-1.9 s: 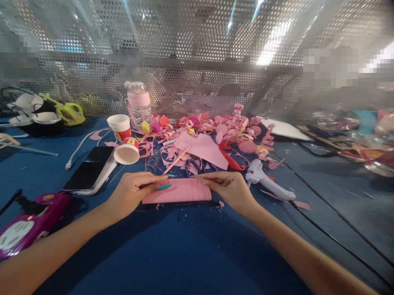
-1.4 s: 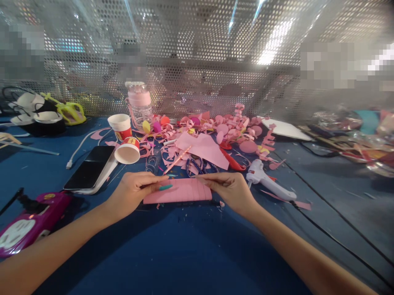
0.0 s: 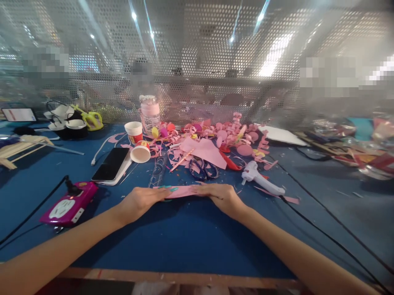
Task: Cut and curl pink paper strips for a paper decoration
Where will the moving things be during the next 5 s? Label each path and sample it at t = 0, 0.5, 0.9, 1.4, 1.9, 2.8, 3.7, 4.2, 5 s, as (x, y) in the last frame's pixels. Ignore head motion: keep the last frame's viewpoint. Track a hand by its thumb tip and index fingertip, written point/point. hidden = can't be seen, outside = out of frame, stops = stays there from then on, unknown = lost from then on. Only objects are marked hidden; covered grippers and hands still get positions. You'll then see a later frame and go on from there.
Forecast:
left hand: (158, 199)/(173, 192) (158, 206)/(174, 196) (161, 201)/(175, 195) (162, 202)/(178, 191) (159, 201)/(171, 180) (157, 199)/(175, 185) (162, 201)/(174, 181) (160, 201)/(173, 181) (162, 201)/(167, 178)
right hand: (208, 190)/(194, 195) (206, 202)/(194, 201) (194, 202)/(191, 202) (191, 199)/(183, 197) (193, 197)/(184, 195) (194, 205)/(188, 198) (186, 202)/(180, 192) (180, 204)/(175, 194) (204, 202)/(198, 195)

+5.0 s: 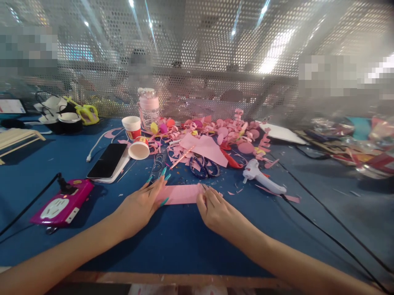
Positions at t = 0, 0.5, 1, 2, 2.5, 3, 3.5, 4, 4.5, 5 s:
folded pink paper strip: (179, 194) (179, 195) (188, 163) (184, 169) (180, 170) (173, 167) (172, 169) (176, 166) (184, 166) (190, 162)
left hand: (161, 200)/(168, 176) (161, 196)/(159, 164) (165, 170)/(173, 165) (176, 173)/(176, 162) (175, 170)/(171, 156) (182, 172)/(184, 175) (184, 168)/(180, 187) (180, 167)/(179, 187) (176, 164)/(178, 188) (173, 161)/(181, 179)
right hand: (206, 202)/(199, 194) (225, 170)/(224, 168) (218, 155)/(203, 155) (202, 164)/(198, 174) (203, 164)/(193, 170) (196, 163)/(191, 171) (197, 162)/(194, 173) (193, 168)/(197, 181) (192, 171)/(196, 184) (201, 165)/(204, 182)

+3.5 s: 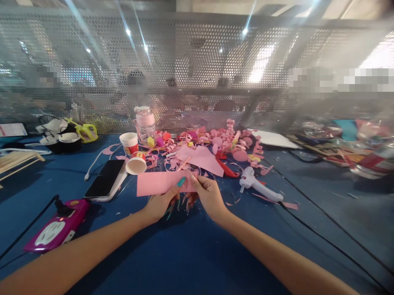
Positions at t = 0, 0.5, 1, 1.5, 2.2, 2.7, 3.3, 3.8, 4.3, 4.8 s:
folded pink paper strip: (167, 183) (171, 180) (178, 179) (184, 175) (180, 183) (171, 187) (167, 183) (163, 181) (159, 177) hidden
blue-handled scissors: (198, 177) (198, 177) (198, 177) (198, 177) (198, 177) (198, 177) (198, 177) (198, 177) (196, 170) (208, 163)
left hand: (179, 182)/(176, 201) (175, 180)/(175, 200) (170, 178)/(174, 202) (167, 176)/(177, 192) (177, 181)/(181, 198) (185, 187)/(185, 203) (182, 182)/(181, 197) (180, 180)/(181, 194) (173, 176)/(176, 189) unknown
right hand: (190, 175)/(189, 186) (187, 181)/(192, 193) (186, 184)/(191, 197) (194, 177)/(199, 195) (205, 171)/(203, 187) (196, 174)/(194, 188) (187, 183)/(191, 198) (199, 175)/(205, 174) (192, 173)/(197, 169) (204, 160)/(206, 163)

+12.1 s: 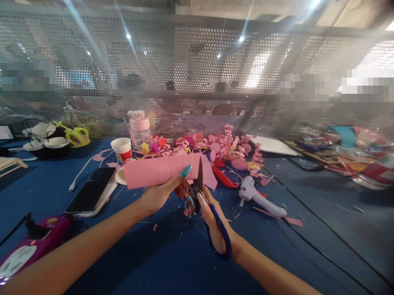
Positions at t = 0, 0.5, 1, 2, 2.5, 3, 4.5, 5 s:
right hand: (196, 195)/(188, 197) (199, 195)/(185, 192) (200, 194)/(185, 187) (200, 192)/(189, 194) (199, 189)/(191, 198) (200, 195)/(195, 204) stops

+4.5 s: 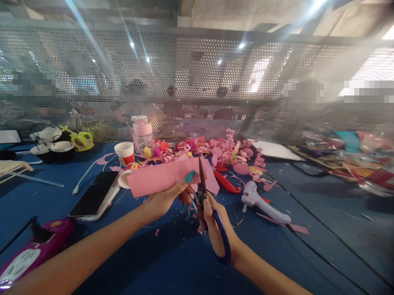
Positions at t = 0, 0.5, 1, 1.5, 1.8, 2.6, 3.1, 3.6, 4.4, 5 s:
folded pink paper strip: (166, 177) (167, 178) (169, 181) (169, 181) (168, 181) (169, 181) (170, 182) (175, 180) stops
left hand: (190, 176)/(194, 195) (190, 179)/(194, 198) (193, 181)/(196, 199) (194, 182)/(195, 199) (194, 183)/(195, 199) (194, 181)/(195, 199) (189, 186)/(197, 204) (182, 176)/(195, 193) (185, 176)/(193, 201) (184, 176)/(192, 201)
right hand: (199, 201)/(199, 210) (199, 201)/(200, 210) (202, 199)/(202, 209) (202, 202)/(201, 210) (200, 201)/(200, 208) (200, 201)/(200, 209) (205, 200)/(199, 206) (208, 196)/(201, 204) (206, 193)/(204, 204) (205, 192)/(202, 203)

